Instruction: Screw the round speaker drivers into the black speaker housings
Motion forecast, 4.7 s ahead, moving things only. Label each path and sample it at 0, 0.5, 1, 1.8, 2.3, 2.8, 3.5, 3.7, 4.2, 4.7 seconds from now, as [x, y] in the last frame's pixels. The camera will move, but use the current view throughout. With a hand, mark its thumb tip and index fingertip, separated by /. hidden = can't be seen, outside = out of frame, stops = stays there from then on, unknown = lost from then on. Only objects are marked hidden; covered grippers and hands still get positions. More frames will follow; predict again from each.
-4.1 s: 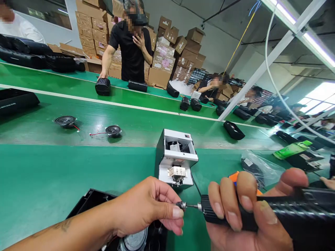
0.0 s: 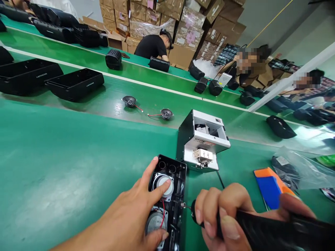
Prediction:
black electric screwdriver: [267, 229] [246, 218] [250, 227] [245, 220] [266, 223] [319, 171] [250, 218] [245, 211] [242, 205] [243, 219]
black speaker housing: [166, 204] [167, 204] [167, 205] [166, 203] [163, 197] [162, 199] [160, 201] stops
left hand: [153, 233]/[169, 183] [155, 235]/[169, 183] [154, 232]/[169, 183] [152, 236]/[168, 184] [148, 228]/[166, 181] unknown
right hand: [226, 215]/[261, 227] [202, 198]/[238, 183] [189, 208]/[221, 203] [191, 205]/[223, 199] [202, 207]/[243, 189] [228, 147]/[272, 139] [215, 199]/[248, 188] [199, 192]/[237, 170] [186, 192]/[211, 172] [178, 200]/[204, 192]

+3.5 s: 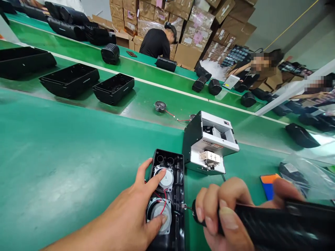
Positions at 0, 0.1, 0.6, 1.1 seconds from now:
black electric screwdriver: [270, 224] [263, 217] [258, 211] [260, 226]
right hand: [229, 203]/[267, 194] [212, 195]/[254, 175] [197, 193]/[224, 175] [189, 200]/[218, 194]

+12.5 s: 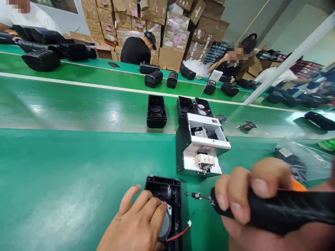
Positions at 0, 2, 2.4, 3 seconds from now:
black electric screwdriver: [272, 208] [326, 205] outside [268, 227]
black speaker housing: [163, 220] hidden hidden [165, 211]
round speaker driver: [160, 223] hidden hidden [164, 188]
right hand: [321, 192]/[294, 168] [204, 189]/[234, 162] [247, 158]/[296, 147] [247, 216]/[305, 188]

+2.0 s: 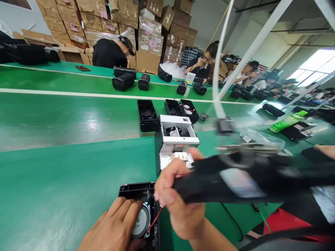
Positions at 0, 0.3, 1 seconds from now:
black electric screwdriver: [243, 181] [261, 166] [204, 211]
right hand: [164, 189]/[188, 158] [200, 152]/[229, 138] [189, 206]/[228, 171]

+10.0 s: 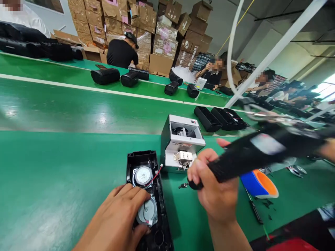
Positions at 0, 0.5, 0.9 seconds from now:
black electric screwdriver: [256, 151] [227, 237] [214, 230]
black speaker housing: [147, 199] [143, 206] [142, 205]
right hand: [199, 157]/[221, 142] [189, 244]/[203, 245] [183, 226]/[211, 205]

